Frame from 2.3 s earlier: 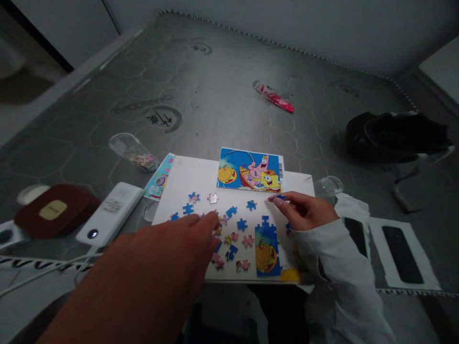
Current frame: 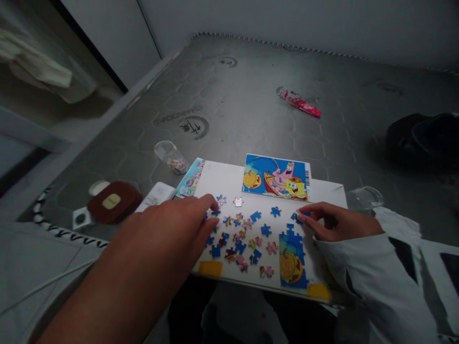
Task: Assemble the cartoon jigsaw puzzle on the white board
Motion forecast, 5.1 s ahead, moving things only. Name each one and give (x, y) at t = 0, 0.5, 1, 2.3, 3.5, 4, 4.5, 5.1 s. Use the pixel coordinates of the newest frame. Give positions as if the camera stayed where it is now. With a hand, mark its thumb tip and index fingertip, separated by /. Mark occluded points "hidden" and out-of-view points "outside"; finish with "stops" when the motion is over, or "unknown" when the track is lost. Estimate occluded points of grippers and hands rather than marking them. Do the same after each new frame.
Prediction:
left hand: (210, 217)/(209, 221) (200, 214)/(206, 212) (191, 213)/(202, 209) (195, 220)/(202, 219) (230, 242)/(236, 240) (209, 236)/(217, 237) (211, 236)/(225, 238) (210, 241)/(218, 238)
right hand: (300, 215)/(300, 211) (304, 214)/(302, 212) (304, 213)/(303, 213) (308, 210)/(308, 213) stops

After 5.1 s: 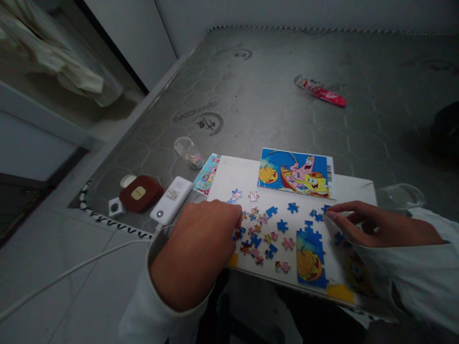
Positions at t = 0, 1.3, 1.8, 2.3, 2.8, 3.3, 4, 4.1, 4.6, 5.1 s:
left hand: (227, 232)/(234, 230) (224, 229)/(224, 228) (226, 233)/(224, 228) (227, 232)/(224, 230) (222, 233)/(223, 233) (219, 226)/(223, 231) (216, 228)/(218, 226) (215, 228)/(217, 227) (213, 205)/(209, 205) (218, 208)/(214, 210)
right hand: (333, 207)/(329, 210) (340, 208)/(335, 212) (340, 206)/(335, 211) (339, 205)/(335, 211) (340, 205)/(336, 212) (339, 207)/(335, 211) (338, 207)/(336, 211) (340, 210)/(337, 211) (340, 211)/(337, 212) (358, 213)/(358, 214)

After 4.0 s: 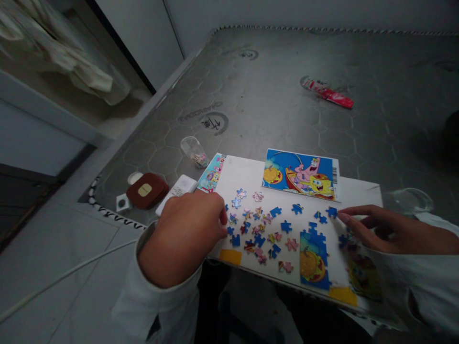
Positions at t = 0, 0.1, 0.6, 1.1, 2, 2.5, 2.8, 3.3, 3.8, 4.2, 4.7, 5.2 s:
blue jigsaw piece: (313, 228) (313, 228) (313, 228) (313, 228) (313, 228) (313, 228) (313, 228) (313, 228) (313, 228) (321, 239) stops
left hand: (220, 227)/(222, 225) (219, 226)/(222, 226) (219, 203)/(214, 203) (223, 207)/(219, 209) (289, 260)/(299, 223) (294, 259)/(315, 228) (308, 255)/(316, 228) (333, 272)/(329, 243) (311, 268)/(313, 249) (318, 275)/(319, 268) (326, 281)/(321, 270) (326, 279)/(323, 270)
right hand: (343, 210)/(341, 213) (345, 212)/(341, 213) (345, 214)/(341, 215) (363, 217)/(364, 217) (362, 256)/(371, 248) (378, 264)/(381, 257) (380, 263)/(385, 259) (381, 247)/(376, 253) (351, 240)/(355, 243) (330, 257)/(322, 245) (328, 250)/(314, 236) (328, 248)/(327, 247)

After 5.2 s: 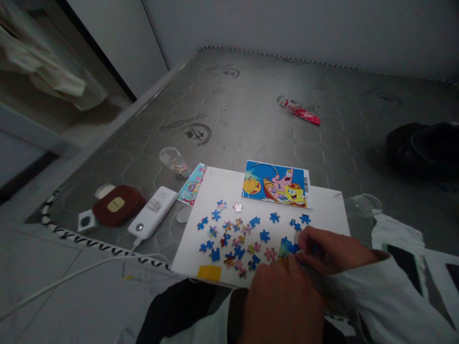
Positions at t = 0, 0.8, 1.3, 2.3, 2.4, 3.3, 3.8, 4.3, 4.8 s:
blue jigsaw piece: (295, 247) (297, 238) (294, 237) stops
left hand: (301, 286)/(299, 277) (293, 287)/(298, 274) (301, 289)/(301, 265) (292, 290)/(298, 262) (292, 289)/(298, 260) (293, 289)/(297, 261) (301, 282)/(295, 255) (242, 238)/(246, 236) (221, 235)/(223, 233)
right hand: (304, 254)/(303, 253) (301, 237)/(300, 238) (301, 243)/(300, 246) (293, 237)/(291, 235) (294, 237)/(291, 236) (292, 239)/(287, 235) (293, 237)/(291, 233) (298, 228)/(300, 230) (305, 231)/(302, 232)

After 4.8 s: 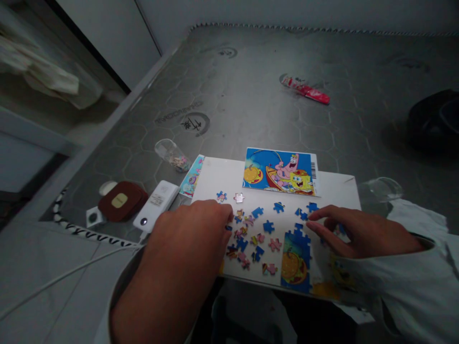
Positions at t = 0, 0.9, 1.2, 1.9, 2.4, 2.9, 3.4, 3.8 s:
blue jigsaw edge piece: (217, 247) (217, 247) (217, 247) hidden hidden hidden (297, 219) (291, 224)
left hand: (222, 227)/(225, 224) (193, 225)/(199, 222) (198, 234)/(199, 236) (210, 244)/(219, 245) (221, 238)/(234, 236) (310, 229)/(314, 234) (299, 213)/(300, 218) (294, 218)/(289, 221)
right hand: (313, 221)/(310, 221) (306, 238)/(300, 227) (311, 236)/(303, 224) (321, 233)/(313, 225) (326, 226)/(321, 223) (326, 239)/(313, 229) (327, 229)/(321, 229) (322, 233)/(317, 227)

